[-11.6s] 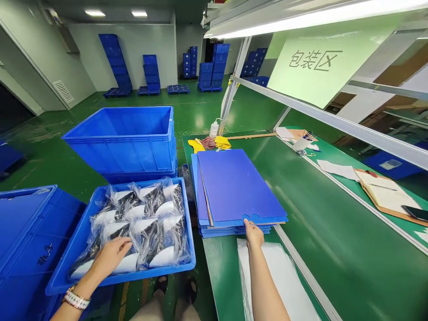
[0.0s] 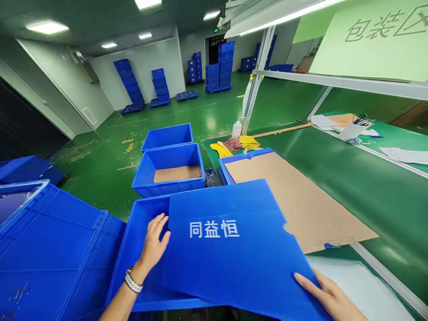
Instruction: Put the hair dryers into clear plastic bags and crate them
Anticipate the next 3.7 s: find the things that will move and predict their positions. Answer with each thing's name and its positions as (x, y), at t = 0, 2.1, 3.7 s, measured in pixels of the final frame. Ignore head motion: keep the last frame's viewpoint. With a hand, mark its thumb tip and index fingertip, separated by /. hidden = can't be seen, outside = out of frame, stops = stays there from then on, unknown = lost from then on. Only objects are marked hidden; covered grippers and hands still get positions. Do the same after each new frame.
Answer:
blue divider sheet with white characters: (231, 245) (210, 237) (210, 237)
left hand: (167, 230)/(167, 216) outside outside

